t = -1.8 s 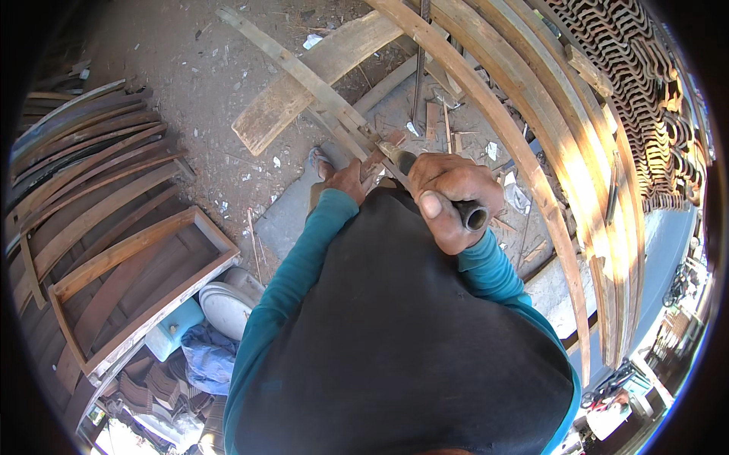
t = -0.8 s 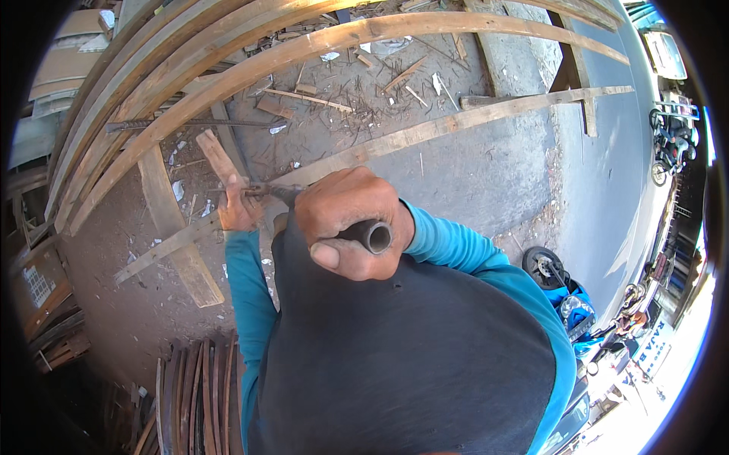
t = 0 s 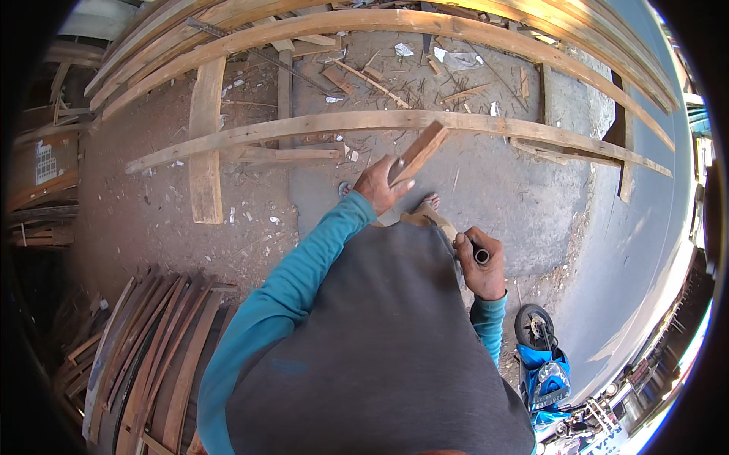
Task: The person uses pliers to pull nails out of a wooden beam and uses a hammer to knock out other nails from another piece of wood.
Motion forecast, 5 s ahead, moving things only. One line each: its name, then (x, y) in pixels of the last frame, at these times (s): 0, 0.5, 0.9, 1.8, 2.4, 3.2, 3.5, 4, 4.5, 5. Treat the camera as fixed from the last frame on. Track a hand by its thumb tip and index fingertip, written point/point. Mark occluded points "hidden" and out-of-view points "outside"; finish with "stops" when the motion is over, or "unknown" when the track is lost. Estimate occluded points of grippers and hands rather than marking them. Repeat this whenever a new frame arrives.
claw hammer with black pipe handle: (469, 249) (564, 267) (570, 273) (627, 216) (664, 131) outside stops
short wooden block: (417, 154) (414, 175) (519, 163) (586, 112) (530, 28) outside stops
long black pincer pliers: outside outside outside outside outside outside outside outside (594, 126) (617, 235)
long wooden beam with nails: (364, 121) (364, 121) (364, 121) (364, 121) (364, 121) (364, 121) (364, 121) (364, 121) (364, 121) (512, 104)
left hand: (406, 183)/(388, 156) (408, 195)/(393, 179) (501, 178)/(493, 153) (575, 131)/(561, 113) (529, 51)/(508, 31) outside outside outside (591, 113)/(571, 93) (576, 124)/(572, 102)
right hand: (459, 237)/(463, 249) (542, 254)/(544, 261) (551, 261)/(548, 267) (611, 203)/(603, 211) (675, 153)/(668, 150) (593, 30)/(569, 24) (588, 42)/(574, 40) (596, 79)/(580, 78) (590, 140)/(582, 145) (608, 234)/(603, 228)

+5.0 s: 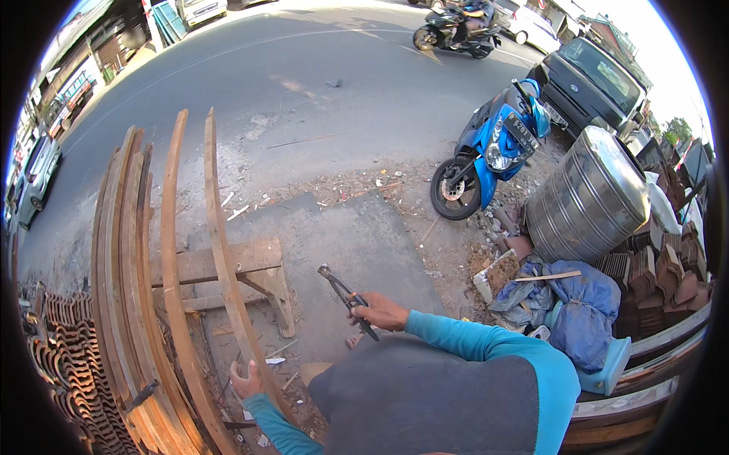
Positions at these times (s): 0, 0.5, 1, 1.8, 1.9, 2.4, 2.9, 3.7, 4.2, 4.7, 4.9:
long black pincer pliers: (347, 300) (338, 288) (312, 248) (265, 233) (263, 233) (265, 231) (259, 232) (257, 247) (266, 234) (266, 228) (264, 227)
long wooden beam with nails: (269, 387) (249, 365) (280, 402) (296, 393) (297, 392) (301, 394) (305, 390) (307, 385) (310, 377) (320, 381) (322, 384)
left hand: (253, 362)/(233, 361) (246, 332)/(237, 333) (264, 349)/(256, 354) (279, 349)/(254, 346) (279, 348)/(254, 345) (281, 347)/(251, 345) (282, 347)/(253, 345) (282, 347)/(254, 344) (286, 344)/(254, 342) stops
right hand: (353, 309)/(347, 306) (337, 304)/(335, 301) (320, 259)/(314, 256) (277, 236)/(273, 242) (275, 234)/(271, 240) (273, 226)/(270, 235) (264, 236)/(271, 243) (262, 253)/(264, 261) (265, 229)/(269, 239) (264, 221)/(267, 234) (263, 227)/(267, 239)

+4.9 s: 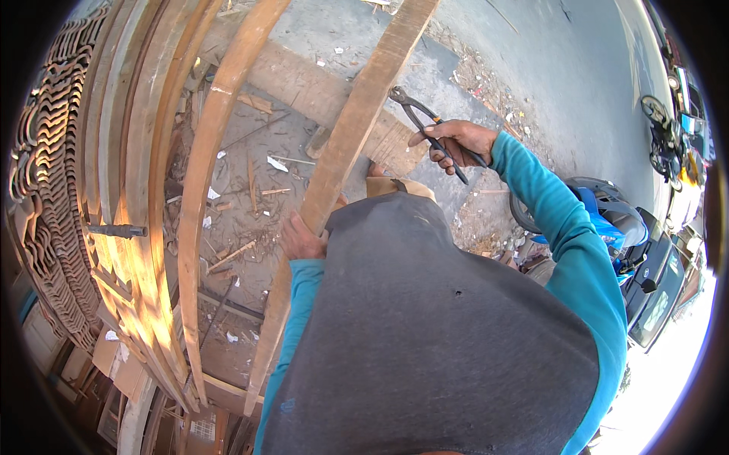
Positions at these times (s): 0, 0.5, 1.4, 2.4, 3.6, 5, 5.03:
long black pincer pliers: (431, 130) (407, 136) (428, 130) (379, 142) (374, 183) (440, 81) (437, 80)
long wooden beam with nails: (304, 233) (306, 234) (308, 232) (283, 202) (288, 218) (282, 228) (283, 227)
left hand: (322, 231)/(291, 209) (324, 235)/(292, 209) (324, 231)/(295, 209) (294, 209)/(270, 183) (302, 217)/(296, 196) (299, 237)/(286, 213) (300, 236)/(286, 211)
right hand: (430, 131)/(418, 143) (397, 150)/(397, 161) (442, 140)/(425, 130) (368, 167)/(367, 173) (377, 202)/(369, 179) (445, 92)/(433, 82) (442, 92)/(431, 82)

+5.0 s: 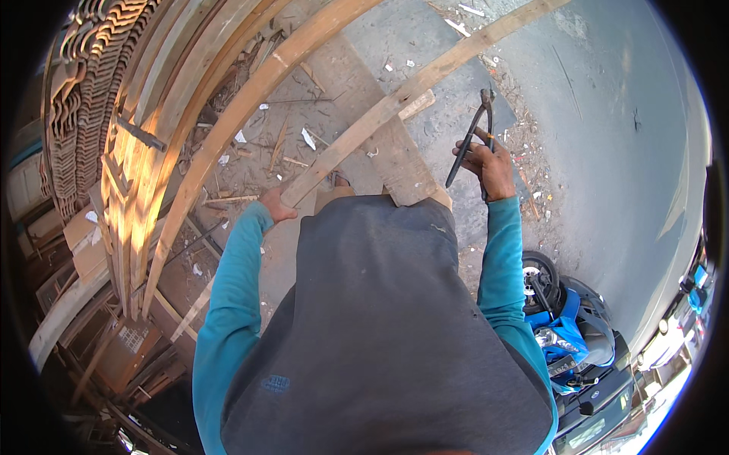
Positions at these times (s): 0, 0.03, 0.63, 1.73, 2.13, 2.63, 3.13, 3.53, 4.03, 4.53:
long black pincer pliers: (477, 134) (474, 132) (342, 221) (297, 229) (292, 240) (289, 259) (298, 275) (312, 267) stops
long wooden beam with nails: (285, 199) (285, 199) (264, 243) (254, 225) (251, 229) (258, 234) (263, 247) (270, 242) (270, 239) (272, 236)
left hand: (295, 213)/(294, 188) (296, 214)/(295, 186) (245, 254)/(236, 224) (245, 256)/(236, 241) (245, 255)/(243, 240) (256, 251)/(254, 237) (263, 263)/(249, 246) stops
right hand: (476, 147)/(472, 132) (473, 146)/(469, 131) (345, 237)/(347, 217) (300, 248)/(305, 235) (290, 251)/(294, 245) (289, 273)/(292, 253) (299, 286)/(301, 274) (309, 278)/(312, 260) (311, 274)/(310, 270) (301, 270)/(302, 278)

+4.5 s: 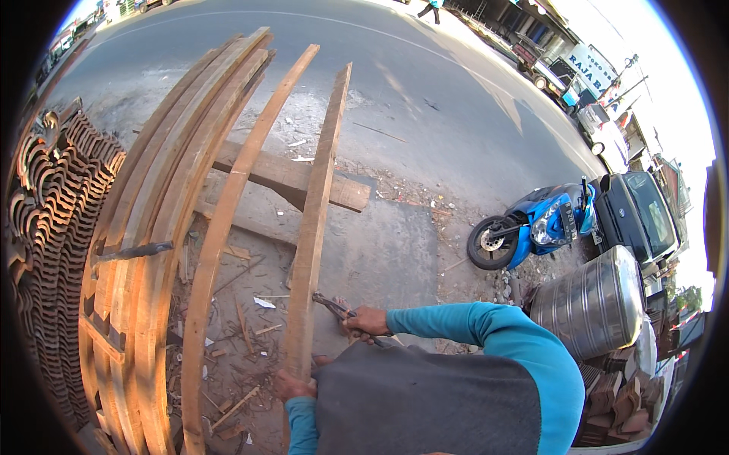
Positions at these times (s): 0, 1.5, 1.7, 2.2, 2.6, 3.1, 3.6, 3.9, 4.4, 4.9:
long black pincer pliers: (347, 316) (352, 313) (351, 312) (341, 324) (334, 328) (348, 315) (331, 335) (339, 334) (317, 352) (317, 393)
long wooden beam with nails: (297, 355) (315, 363) (317, 363) (326, 367) (321, 362) (317, 361) (306, 358) (303, 349) (286, 403) (286, 403)
left hand: (310, 381)/(284, 373) (315, 380)/(289, 375) (316, 380)/(288, 374) (319, 382)/(293, 378) (316, 380)/(290, 374) (316, 379)/(290, 374) (309, 380)/(283, 365) (291, 376)/(275, 363) outside outside
right hand: (344, 324)/(352, 332) (358, 313)/(352, 320) (355, 321)/(354, 331) (339, 344)/(346, 354) (332, 341)/(332, 348) (351, 323)/(356, 332) (326, 347)/(328, 354) (339, 342)/(337, 339) (331, 362)/(317, 355) (331, 403)/(320, 397)

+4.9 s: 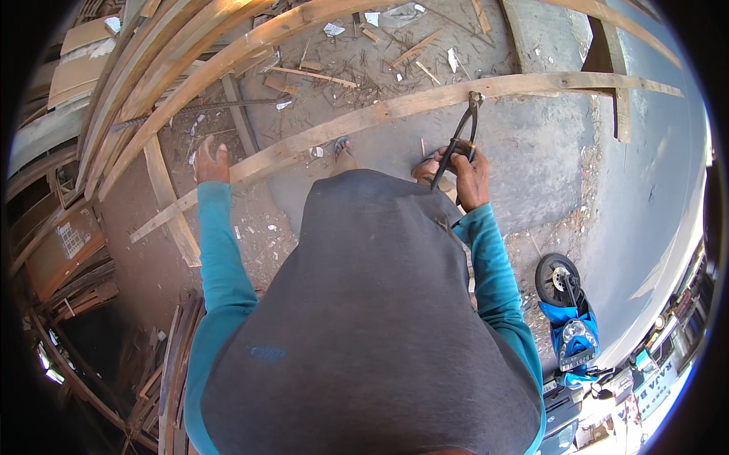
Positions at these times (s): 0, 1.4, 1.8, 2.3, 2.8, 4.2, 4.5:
long black pincer pliers: (461, 138) (326, 165) (324, 168) (306, 200) (307, 213) (288, 207) (281, 202)
long wooden beam with nails: (345, 124) (336, 116) (339, 133) (352, 136) (353, 147) (353, 161) (337, 144)
left hand: (225, 144)/(212, 134) (236, 179)/(228, 160) (239, 183)/(232, 161) (234, 187)/(237, 162) (236, 196)/(233, 167) stops
right hand: (458, 157)/(453, 142) (318, 180)/(317, 171) (310, 185)/(312, 173) (299, 225)/(310, 200) (302, 236)/(309, 211) (277, 207)/(271, 214) (268, 204)/(266, 206)

